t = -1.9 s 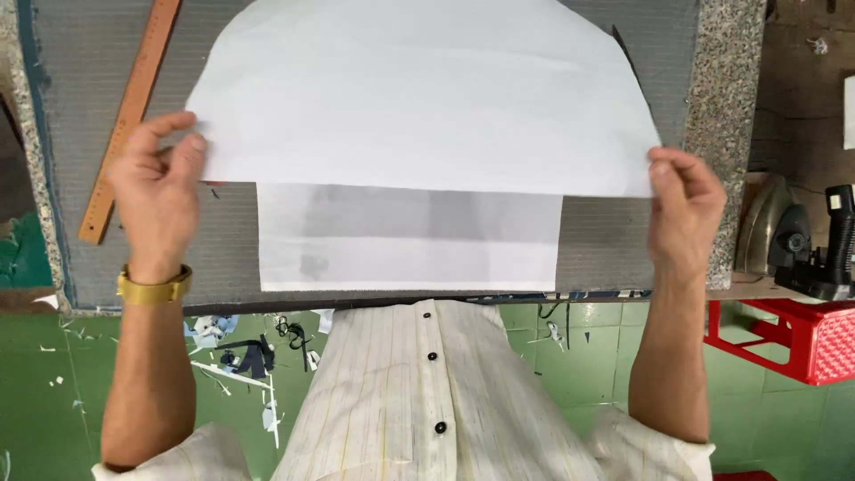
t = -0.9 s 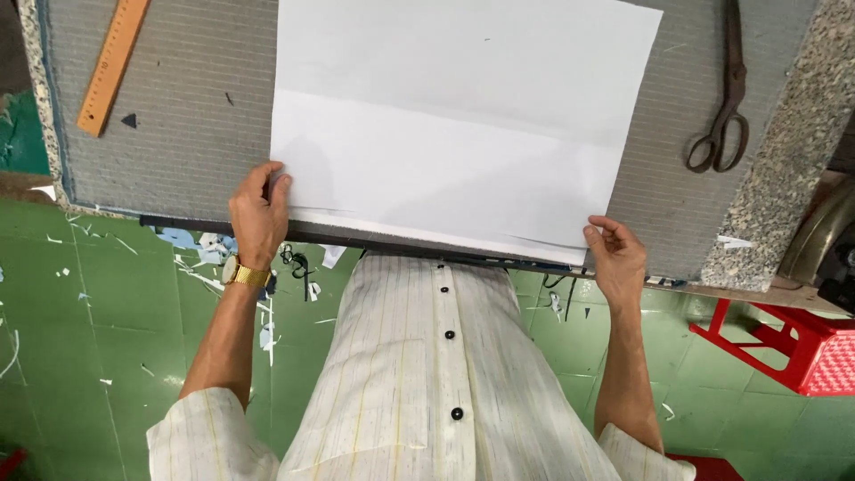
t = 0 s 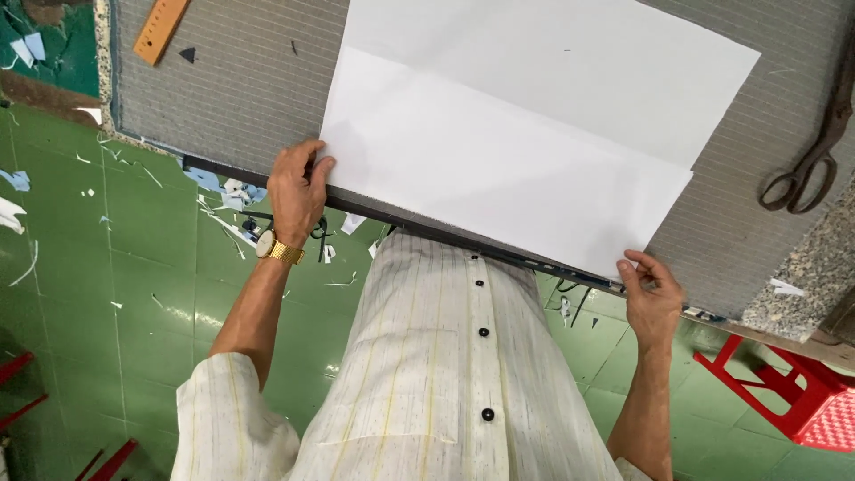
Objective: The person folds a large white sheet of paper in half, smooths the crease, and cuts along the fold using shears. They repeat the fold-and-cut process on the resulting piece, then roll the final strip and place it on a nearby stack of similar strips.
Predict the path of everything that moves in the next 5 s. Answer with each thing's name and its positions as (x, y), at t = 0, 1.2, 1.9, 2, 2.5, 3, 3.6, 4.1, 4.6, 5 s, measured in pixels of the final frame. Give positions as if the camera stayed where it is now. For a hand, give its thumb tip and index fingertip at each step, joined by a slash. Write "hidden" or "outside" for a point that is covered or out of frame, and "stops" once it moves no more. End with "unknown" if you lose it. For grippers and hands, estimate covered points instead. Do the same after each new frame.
large dark metal shears: (828, 131) (828, 131) (828, 131) (828, 131) (828, 131) (828, 131) (828, 131) (828, 131) (828, 131) (845, 123)
left hand: (331, 157)/(323, 144) (331, 160)/(324, 149) (432, 137)/(421, 92) (446, 137)/(436, 88) (473, 153)/(472, 100) (476, 144)/(472, 87) (416, 108)/(402, 48) (390, 135)/(370, 81) (409, 159)/(397, 109) (499, 207)/(486, 172)
right hand: (617, 261)/(627, 253) (618, 265)/(630, 253) (573, 168)/(611, 138) (587, 166)/(636, 139) (594, 194)/(660, 174) (608, 174)/(674, 148) (602, 168)/(676, 143) (604, 164)/(675, 139) (653, 173)/(717, 149) (787, 191)/(812, 170)

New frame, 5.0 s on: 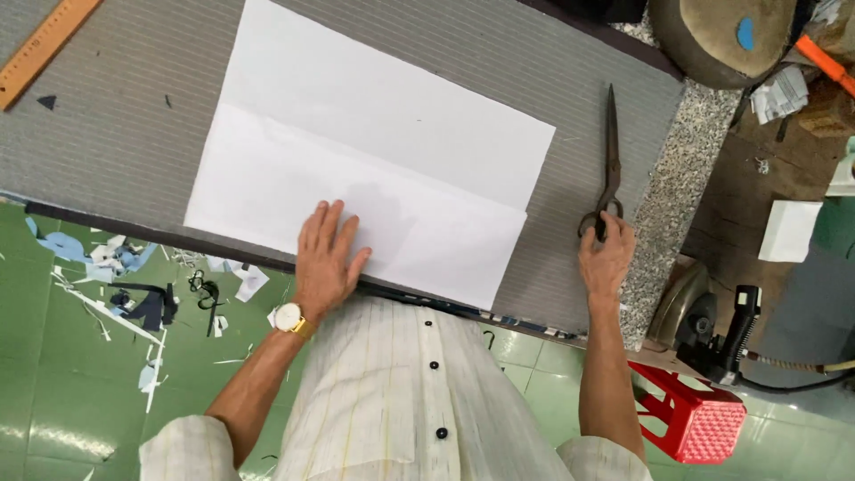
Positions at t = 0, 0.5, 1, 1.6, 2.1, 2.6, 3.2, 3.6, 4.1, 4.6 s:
large dark metal shears: (612, 176) (625, 189) (617, 248) (585, 230) (577, 229) (557, 221) (525, 212) (498, 203) (466, 191) (424, 175)
left hand: (369, 247)/(355, 216) (415, 257)/(399, 236) (414, 259)/(399, 238) (415, 259)/(400, 238) (416, 258)/(400, 238) (415, 259)/(400, 238) (415, 259)/(401, 236) (413, 261)/(400, 238) (335, 234)/(318, 216) (329, 233)/(314, 215)
right hand: (591, 227)/(602, 210) (622, 233)/(629, 206) (660, 273)/(645, 259) (619, 263)/(606, 237) (610, 257)/(600, 236) (592, 251)/(587, 230) (551, 241)/(550, 224) (524, 235)/(526, 219) (486, 221)/(490, 208) (444, 207)/(453, 195)

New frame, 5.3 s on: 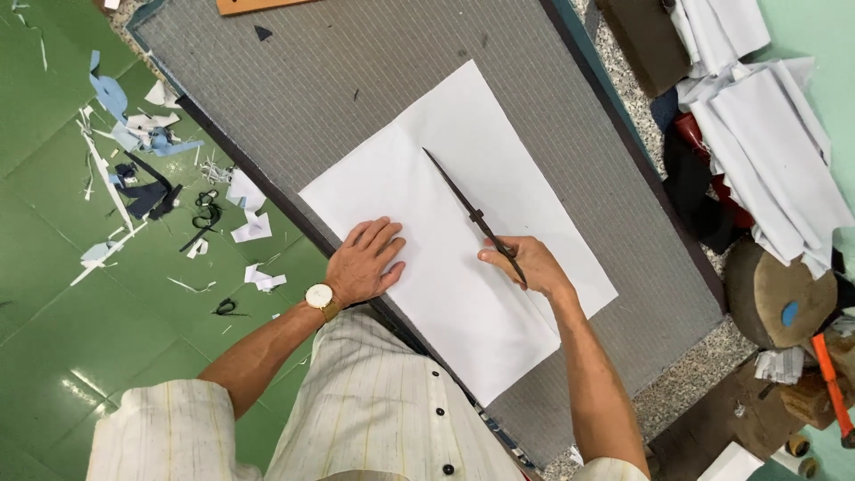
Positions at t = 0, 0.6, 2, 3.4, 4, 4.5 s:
large white sheet: (452, 234) (452, 234) (466, 232) (433, 259) (435, 261) (471, 301)
large dark metal shears: (477, 216) (459, 195) (648, 338) stops
left hand: (405, 261)/(404, 241) (403, 261)/(402, 241) (438, 108)/(434, 105) (359, 186)/(336, 158) (356, 185)/(344, 168) (466, 316)/(470, 286)
right hand: (480, 256)/(489, 248) (460, 231)/(473, 228) (591, 326)/(589, 336) (523, 371)/(536, 370) (522, 380)/(549, 371) (522, 381)/(547, 369)

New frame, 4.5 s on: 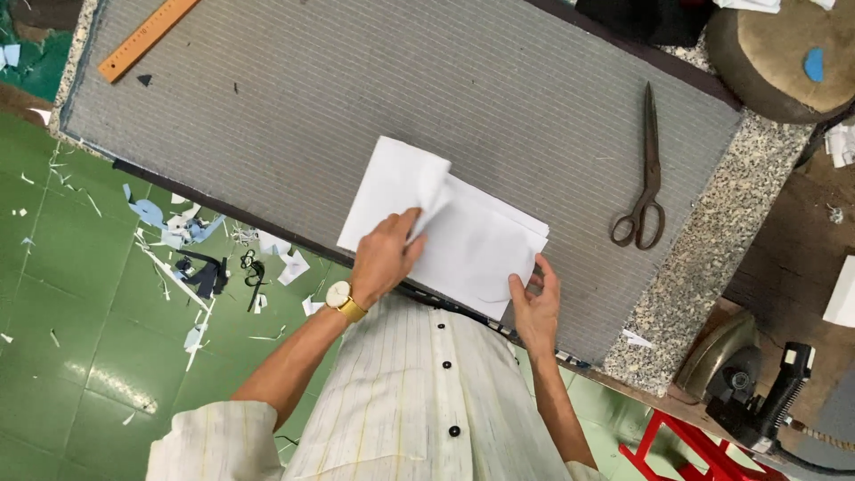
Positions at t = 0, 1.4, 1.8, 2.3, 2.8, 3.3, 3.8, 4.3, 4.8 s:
large white sheet: (448, 230) (521, 263) (531, 258) (532, 270) (542, 242) (497, 231) (445, 243) (426, 218) (427, 218)
left hand: (415, 235)/(408, 207) (514, 285)/(491, 258) (526, 284)/(512, 269) (527, 286)/(520, 267) (522, 248)/(538, 235) (475, 246)/(489, 217) (438, 255)/(443, 240) (422, 221)/(426, 212) (428, 223)/(431, 212)
right hand: (512, 278)/(539, 258) (538, 296)/(542, 271) (541, 295)/(542, 272) (531, 281)/(543, 264) (532, 256)/(546, 233) (486, 244)/(499, 226) (447, 242)/(468, 227) (429, 229)/(442, 215) (430, 228)/(445, 214)

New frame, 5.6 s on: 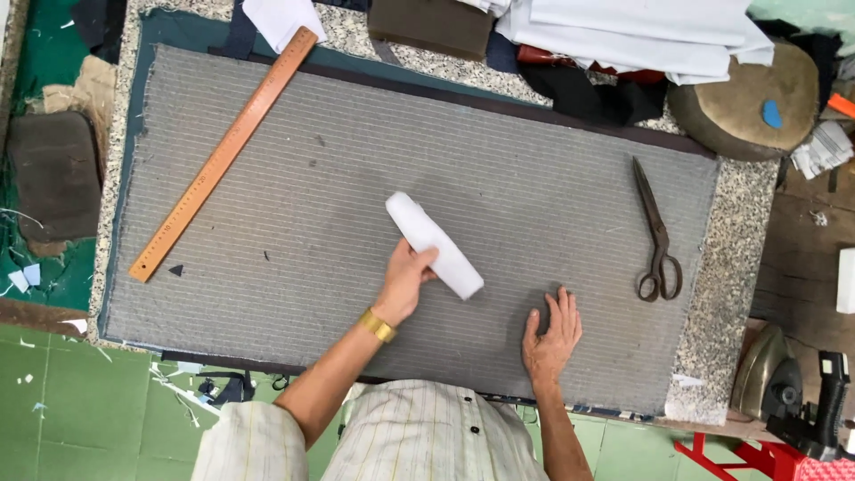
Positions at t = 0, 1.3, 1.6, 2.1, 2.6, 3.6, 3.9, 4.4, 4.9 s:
large white sheet: (434, 246) outside outside stops
large dark metal shears: (659, 238) (659, 238) (659, 238) (659, 238) (659, 238) (675, 242) (663, 233) stops
left hand: (439, 248)/(431, 240) outside outside (452, 220)/(448, 194) (461, 244)/(458, 214) (463, 241)/(460, 215) stops
right hand: (533, 312)/(546, 296) (538, 306)/(550, 293) (537, 308)/(548, 294) (539, 308)/(552, 293) (545, 311)/(560, 297) (645, 287)/(673, 273) (675, 264)/(688, 251) (716, 255)/(740, 245) (812, 289)/(825, 282)

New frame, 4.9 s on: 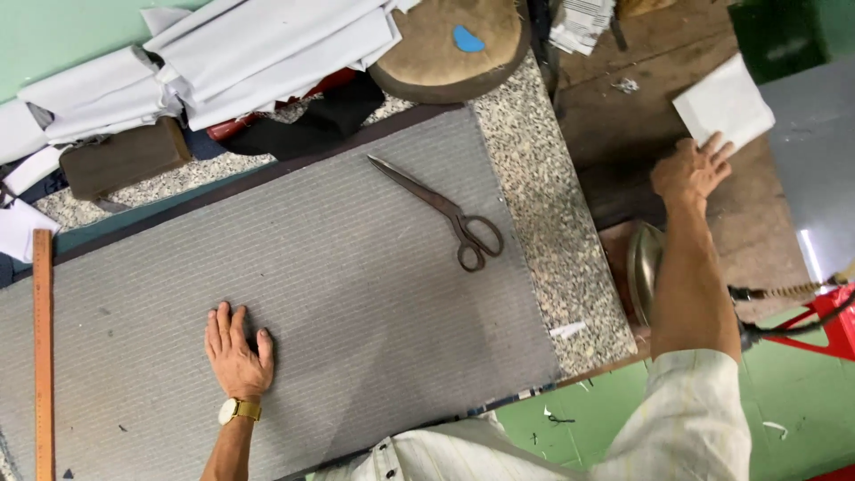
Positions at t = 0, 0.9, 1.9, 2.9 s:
small folded white square: (723, 108) (493, 149) (310, 314) (240, 301)
left hand: (263, 331)/(241, 308) (263, 334)/(243, 312) (246, 357)/(248, 334) (231, 322)/(226, 310)
right hand: (670, 161)/(685, 144) (522, 164)/(537, 143) (350, 321)/(345, 314) (509, 240)/(511, 231)

